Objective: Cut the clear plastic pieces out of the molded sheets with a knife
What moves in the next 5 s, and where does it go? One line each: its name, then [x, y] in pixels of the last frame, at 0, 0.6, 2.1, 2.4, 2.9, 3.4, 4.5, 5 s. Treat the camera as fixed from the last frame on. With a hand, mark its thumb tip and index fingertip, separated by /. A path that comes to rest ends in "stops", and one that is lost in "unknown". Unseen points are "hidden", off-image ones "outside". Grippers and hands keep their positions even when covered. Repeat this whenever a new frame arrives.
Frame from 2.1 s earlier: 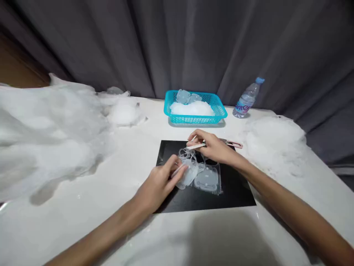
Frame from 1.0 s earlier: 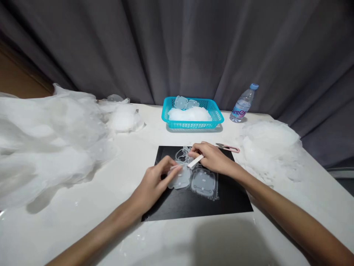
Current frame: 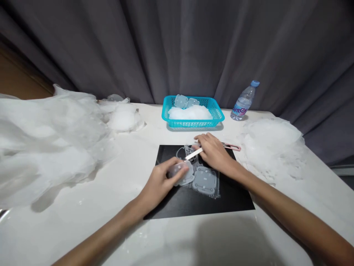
white craft knife: [194, 154] [204, 161] [234, 180] [232, 186] [232, 192] [231, 201] [234, 202] [235, 200]
clear plastic square piece: [205, 181] [205, 181] [203, 167] stops
clear molded plastic sheet with stringy edges: [183, 169] [179, 170] [181, 161] stops
left hand: [187, 168]/[186, 170] [185, 164]/[185, 166] [194, 206]/[203, 183] [193, 205]/[203, 182] [197, 205]/[203, 183] [200, 200]/[203, 181] stops
right hand: [195, 145]/[194, 144] [186, 161]/[181, 158] [211, 177]/[208, 177] [210, 183]/[206, 183] [211, 187]/[207, 186] [209, 186]/[205, 186] [213, 185]/[207, 186] [214, 187]/[207, 186]

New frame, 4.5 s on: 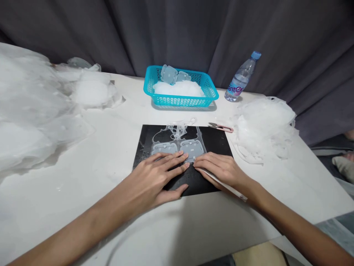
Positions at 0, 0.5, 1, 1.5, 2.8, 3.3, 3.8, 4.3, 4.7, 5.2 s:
white craft knife: [222, 184] [223, 182] [221, 186] [223, 181] [213, 189] [227, 158] [221, 185] [251, 171] [212, 179] [227, 170]
clear plastic square piece: [191, 149] [191, 149] [191, 149] [191, 149] [187, 150] [196, 143] [188, 148] [187, 152] [189, 147] [190, 147]
clear molded plastic sheet with stringy edges: [168, 146] [168, 146] [168, 146] [168, 146] [165, 145] [177, 146] [174, 142] [172, 142] [169, 137] [167, 139]
left hand: [187, 185]/[191, 165] [187, 185]/[192, 165] [187, 184]/[190, 165] [186, 181]/[191, 166] [189, 161]/[187, 165] [180, 168]/[176, 175] [185, 154]/[183, 172] [182, 153]/[184, 158] [181, 152]/[183, 157] [183, 156]/[183, 163]
right hand: [201, 168]/[195, 169] [202, 170]/[195, 169] [202, 168]/[196, 169] [200, 169]/[196, 170] [193, 165]/[186, 159] [206, 145]/[200, 146] [197, 167]/[187, 158] [218, 149]/[206, 155] [198, 159]/[198, 160] [204, 152]/[201, 155]

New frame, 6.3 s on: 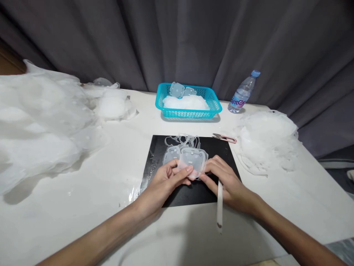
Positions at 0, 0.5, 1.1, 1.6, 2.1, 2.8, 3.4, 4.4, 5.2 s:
white craft knife: [220, 203] [224, 177] [223, 184] [196, 155] [193, 136] [198, 143] [198, 156] [217, 145] [219, 155]
clear plastic square piece: [192, 163] [192, 168] [186, 171] [183, 170] [180, 169] [182, 171] [184, 177] [182, 165] [178, 166]
clear molded plastic sheet with stringy edges: [175, 151] [178, 151] [179, 150] [176, 148] [177, 145] [186, 142] [185, 146] [196, 142] [196, 142]
left hand: [195, 166]/[192, 172] [198, 172]/[195, 169] [195, 171]/[191, 168] [182, 169]/[186, 166] [182, 164]/[185, 166] [188, 163]/[183, 162] [182, 164]/[184, 165] [179, 159]/[174, 153] [188, 165]/[177, 157]
right hand: [202, 175]/[201, 179] [204, 172]/[202, 166] [206, 173]/[205, 169] [182, 153]/[188, 154] [176, 158]/[185, 156] [187, 156]/[186, 142] [186, 168]/[182, 152] [213, 149]/[211, 135] [226, 138]/[224, 137]

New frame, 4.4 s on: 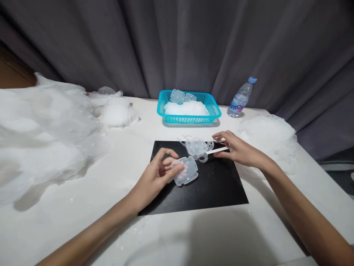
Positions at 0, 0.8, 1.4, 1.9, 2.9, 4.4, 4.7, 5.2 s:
white craft knife: [217, 150] [220, 161] stops
pink thread snips: [223, 142] [225, 141] [227, 138] [202, 166] [197, 172] stops
clear plastic square piece: [185, 171] [181, 171] [185, 179] [183, 176] [187, 181] [188, 184] stops
left hand: [182, 164]/[177, 159] [190, 170]/[179, 162] [192, 170]/[185, 172] [188, 167]/[184, 169] [188, 173]/[186, 176] stops
right hand: [214, 154]/[212, 140] [227, 143]/[224, 141] [231, 136]/[228, 138] [204, 167]/[203, 182] [203, 178]/[192, 167] [202, 178]/[191, 167] stops

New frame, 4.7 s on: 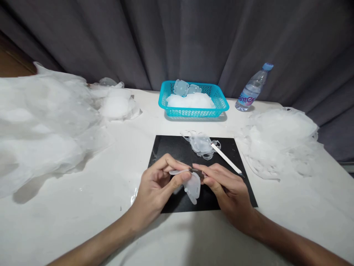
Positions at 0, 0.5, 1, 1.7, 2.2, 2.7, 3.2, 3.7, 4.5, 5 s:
white craft knife: [227, 160] [227, 160] [227, 160] [227, 160] [227, 160] [227, 160] [229, 149] [233, 135] [226, 141] [251, 130]
pink thread snips: [199, 173] [200, 174] [212, 159] [227, 151] [211, 161] [218, 178] [218, 175] stops
clear plastic square piece: [190, 185] [190, 185] [190, 183] [193, 189] [190, 179] [188, 175] [186, 169] [179, 125] hidden hidden
clear molded plastic sheet with stringy edges: [200, 144] [200, 144] [200, 144] [200, 144] [200, 144] [200, 144] [200, 144] [200, 144] [203, 144] [218, 140]
left hand: [191, 171]/[183, 177] [191, 172]/[186, 176] [191, 170]/[185, 171] [200, 176]/[188, 168] [188, 161]/[187, 163] [168, 146]/[188, 156] [175, 152]/[185, 154] [185, 114]/[179, 112] [204, 142]/[195, 131] [219, 137]/[209, 133]
right hand: [205, 178]/[193, 165] [206, 180]/[192, 168] [214, 164]/[202, 154] [214, 148]/[215, 160] [208, 165]/[208, 162] [215, 169]/[215, 167] [236, 154]/[235, 156] [225, 140]/[224, 137] [220, 142]/[217, 142] [231, 133]/[231, 134]

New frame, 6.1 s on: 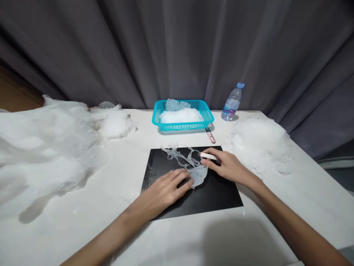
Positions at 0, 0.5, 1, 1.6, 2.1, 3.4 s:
white craft knife: [209, 156] [202, 165] [206, 162] [210, 147] [205, 167] [202, 171]
left hand: [186, 188]/[195, 183] [186, 190]/[190, 190] [182, 179]/[182, 178] [190, 186]/[193, 172] [192, 191]/[197, 185] [183, 187]/[185, 183]
right hand: [202, 160]/[202, 157] [203, 169]/[201, 170] [209, 166]/[209, 164] [212, 155]/[206, 155] [206, 164]/[199, 160] [200, 161]/[192, 160]

